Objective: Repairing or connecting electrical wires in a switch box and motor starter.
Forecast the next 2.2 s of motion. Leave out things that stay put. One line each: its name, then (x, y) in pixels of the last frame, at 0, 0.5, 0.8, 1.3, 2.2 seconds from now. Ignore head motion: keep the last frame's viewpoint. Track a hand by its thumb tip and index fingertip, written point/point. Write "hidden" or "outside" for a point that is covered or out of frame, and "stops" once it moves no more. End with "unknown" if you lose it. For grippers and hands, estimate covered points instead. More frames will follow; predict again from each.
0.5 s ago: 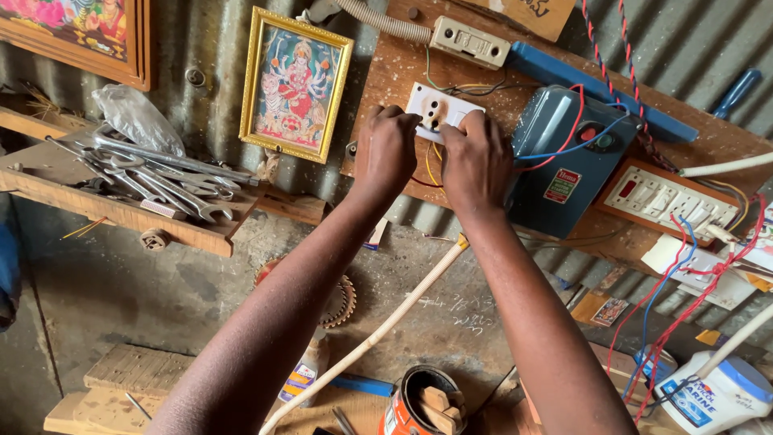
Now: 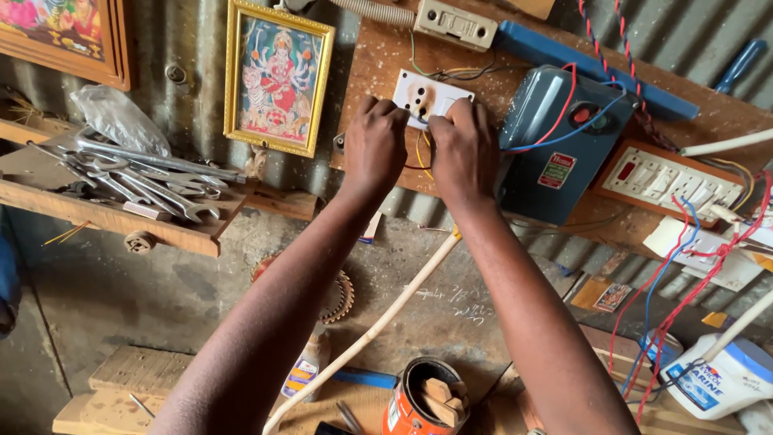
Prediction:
white cable with red and yellow wire ends: (382, 323) (382, 324) (382, 325) (374, 325) (357, 336)
left hand: (396, 123)/(405, 119) (404, 120)/(407, 121) (398, 129)/(404, 128) (401, 128)/(406, 123) (233, 404)/(222, 375)
right hand: (440, 128)/(435, 124) (435, 120)/(432, 114) (435, 119)/(431, 114) (423, 129)/(424, 127) (418, 127)/(418, 124)

